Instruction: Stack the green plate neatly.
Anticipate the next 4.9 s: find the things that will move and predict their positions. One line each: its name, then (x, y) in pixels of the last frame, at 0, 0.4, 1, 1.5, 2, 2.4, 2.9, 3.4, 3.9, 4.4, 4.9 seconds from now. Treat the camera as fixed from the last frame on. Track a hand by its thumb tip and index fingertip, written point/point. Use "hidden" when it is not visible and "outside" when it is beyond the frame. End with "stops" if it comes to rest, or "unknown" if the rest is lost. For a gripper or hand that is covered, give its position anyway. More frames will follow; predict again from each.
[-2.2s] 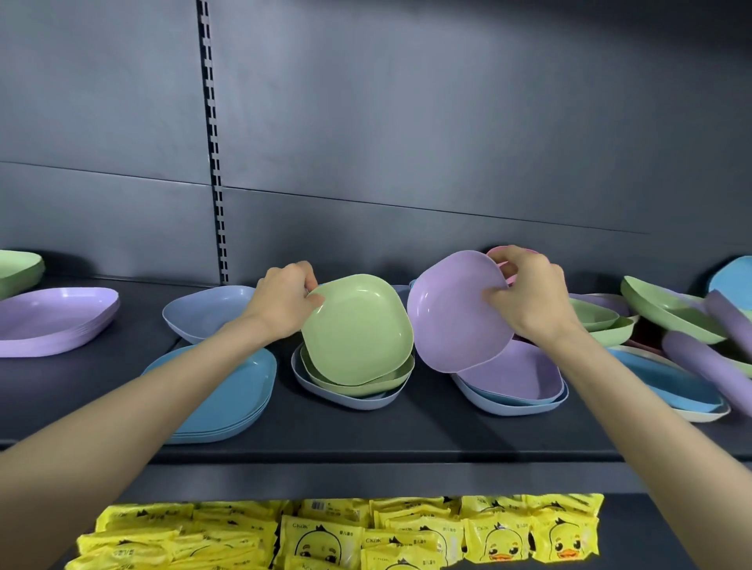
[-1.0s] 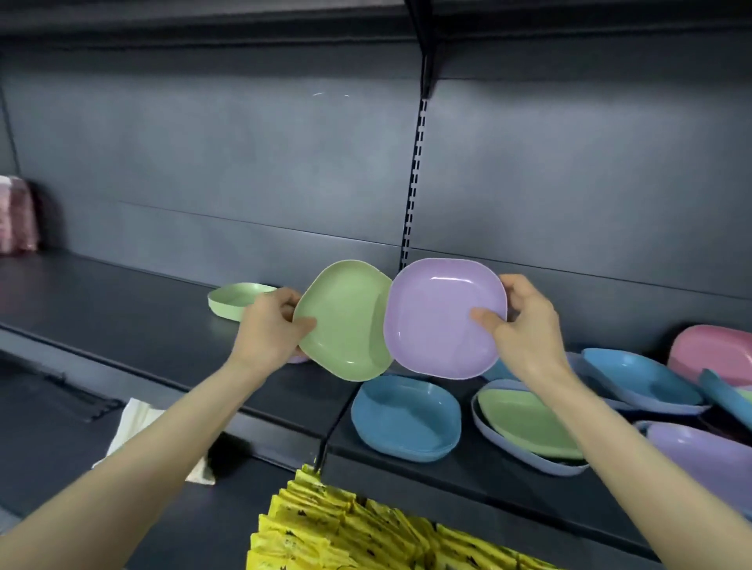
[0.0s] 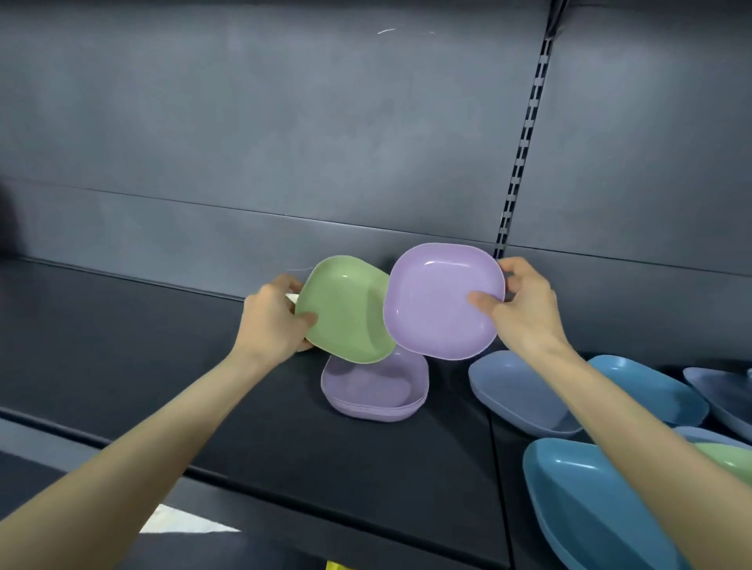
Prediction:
green square plate: (347, 308) (294, 294) (293, 317) (284, 314) stops
purple square plate: (444, 301) (379, 293) (355, 296) (373, 335) (376, 373) (374, 373) (376, 379) stops
green square plate: (729, 461) (729, 461) (729, 461) (729, 461) (729, 461) (729, 461) (729, 461) (729, 461) (729, 461) (729, 461) (723, 486)
left hand: (307, 315)/(306, 298) (257, 299)/(263, 262) (264, 323)/(257, 301) (345, 334)/(349, 297) (345, 375)/(359, 344) (340, 373)/(340, 359) (417, 306)/(434, 269) (726, 448)/(730, 379) outside (724, 476)/(674, 428) (690, 460)/(681, 442)
right hand: (470, 292)/(483, 268) (405, 286)/(412, 264) (383, 292)/(391, 273) (401, 326)/(398, 310) (400, 372)/(399, 349) (395, 372)/(402, 344) (490, 320)/(505, 287) outside outside outside outside

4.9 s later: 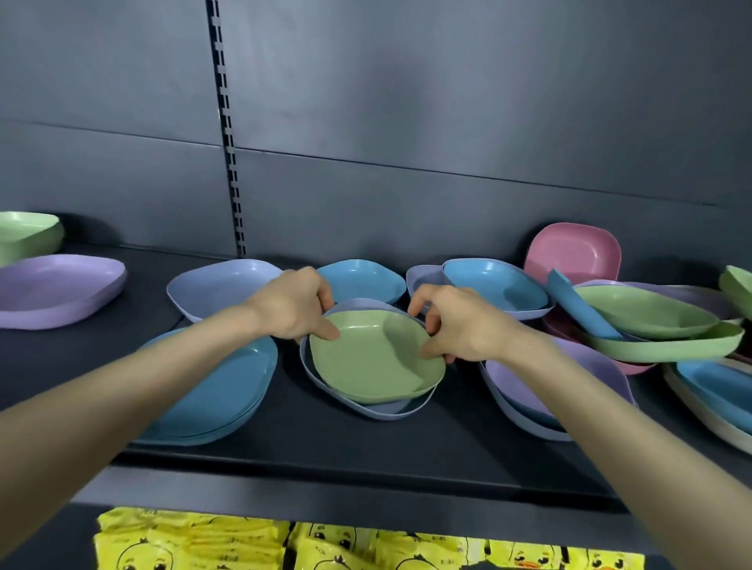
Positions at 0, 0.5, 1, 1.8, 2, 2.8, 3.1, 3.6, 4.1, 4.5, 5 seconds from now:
green square plate: (376, 355) (366, 298) (222, 261) (68, 230) (105, 237) (143, 238) (81, 217) outside outside outside outside
periwinkle blue square plate: (374, 408) (400, 326) (348, 257) (227, 250) (236, 266) (242, 281) stops
left hand: (338, 335)/(328, 320) (310, 259)/(306, 268) (146, 207)/(139, 185) (3, 189)/outside (54, 204)/(48, 209) (104, 215)/(100, 222) (53, 199)/(43, 204) outside outside outside outside
right hand: (426, 346)/(411, 321) (396, 291)/(406, 259) (364, 261)/(377, 231) (262, 242)/(262, 220) (277, 256)/(271, 234) (245, 272)/(270, 243) (134, 224)/(150, 208) (13, 198)/(31, 174) (21, 232)/(44, 214) (19, 243)/(42, 215) (22, 205)/(58, 175)

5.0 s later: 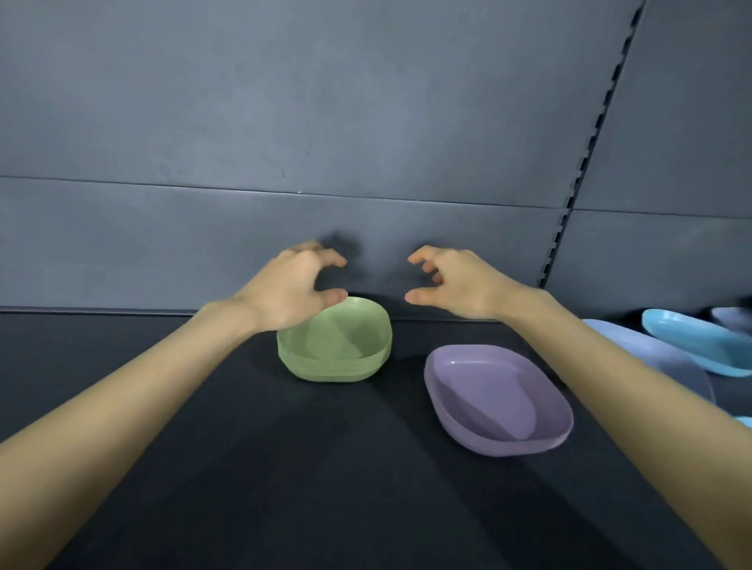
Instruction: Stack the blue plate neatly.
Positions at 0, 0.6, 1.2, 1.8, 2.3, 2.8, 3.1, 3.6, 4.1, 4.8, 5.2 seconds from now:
left hand: (347, 290)/(345, 257) outside outside outside outside outside outside outside outside outside outside
right hand: (403, 294)/(406, 254) outside outside outside outside outside outside outside outside outside outside

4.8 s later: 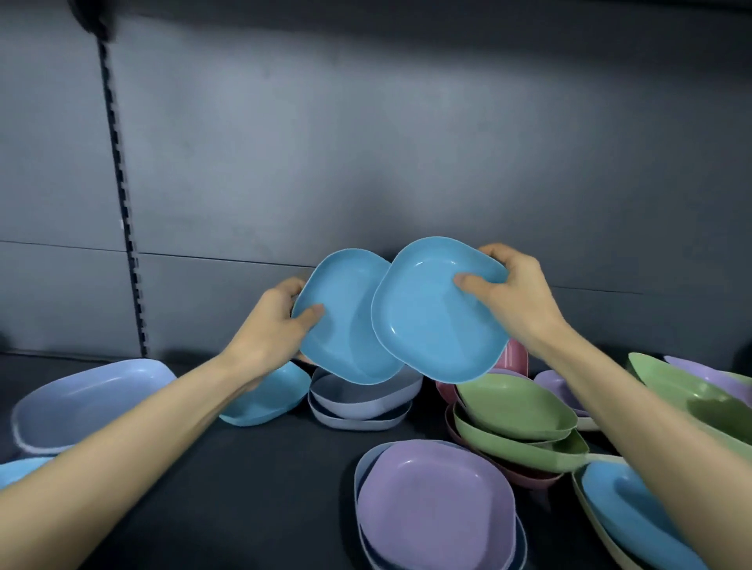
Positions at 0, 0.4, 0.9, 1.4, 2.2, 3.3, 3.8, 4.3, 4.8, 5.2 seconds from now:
sky blue square plate: (350, 315) (185, 412) outside outside outside outside hidden hidden hidden hidden
sky blue square plate: (441, 309) (338, 398) outside outside (47, 450) outside outside outside stops
left hand: (322, 301)/(329, 293) (174, 424)/(157, 391) outside outside outside outside outside outside/(5, 422) (193, 378)/(219, 344) (264, 374)/(265, 349)
right hand: (457, 272)/(462, 268) (371, 359)/(383, 336) outside outside (91, 438)/(114, 395) outside/(85, 441) outside/(74, 462) (37, 507)/(114, 440) (290, 387)/(314, 354) (356, 371)/(370, 346)

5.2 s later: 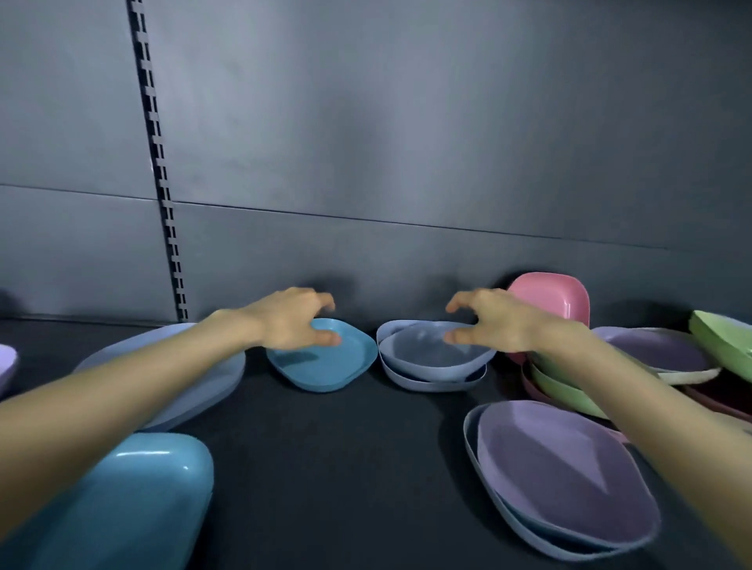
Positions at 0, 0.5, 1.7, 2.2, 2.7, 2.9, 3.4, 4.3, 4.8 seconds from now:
sky blue square plate: (322, 355) (322, 355) (255, 283) outside outside outside (26, 310) (65, 434) (100, 502)
periwinkle blue square plate: (436, 350) (436, 350) (389, 274) (200, 285) (175, 339) (186, 350) (195, 369) (199, 355) (200, 348)
left hand: (342, 336)/(331, 310) (337, 358)/(321, 317) (235, 268)/(228, 238) outside outside outside (13, 306)/(2, 258) (48, 428)/(47, 371) (68, 501)/(84, 420)
right hand: (442, 332)/(446, 305) (442, 346)/(441, 303) (422, 260)/(435, 229) (248, 287)/(258, 226) (206, 332)/(210, 278) (211, 331)/(211, 290) (206, 353)/(193, 320) (134, 417)/(146, 369) (165, 475)/(168, 422)

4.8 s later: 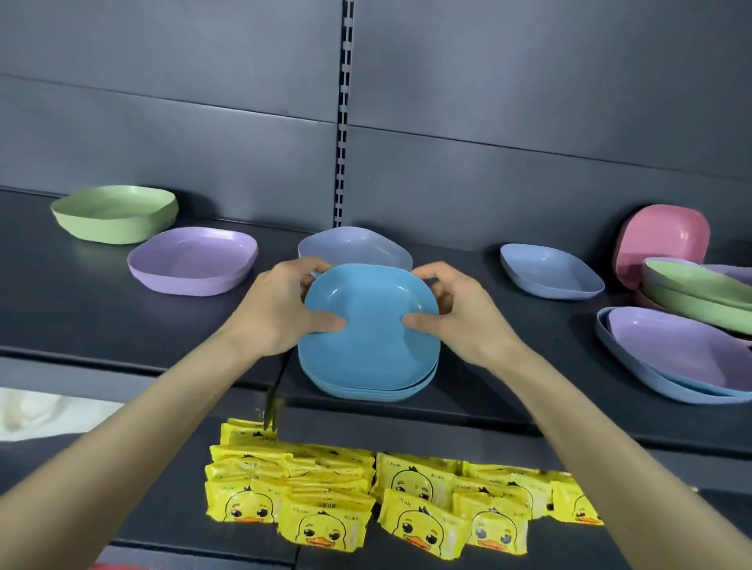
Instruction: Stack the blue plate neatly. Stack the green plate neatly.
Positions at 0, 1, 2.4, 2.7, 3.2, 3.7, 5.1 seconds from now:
sky blue square plate: (369, 327) (366, 348) stops
green square plate: (699, 281) (699, 281) (699, 281) (699, 281) (683, 289) (700, 258) (730, 291)
purple square plate: hidden hidden (696, 263) (696, 263) (685, 260) hidden (600, 317)
left hand: (344, 326)/(341, 280) (358, 309)/(352, 260) (730, 275)/(709, 248) (687, 268)/(655, 249) (671, 273)/(645, 258) (675, 239)/(680, 225) (559, 294)/(571, 298)
right hand: (401, 318)/(403, 284) (413, 318)/(417, 282) outside (740, 280)/(731, 262) (714, 292)/(707, 266) (742, 241)/(741, 237) outside

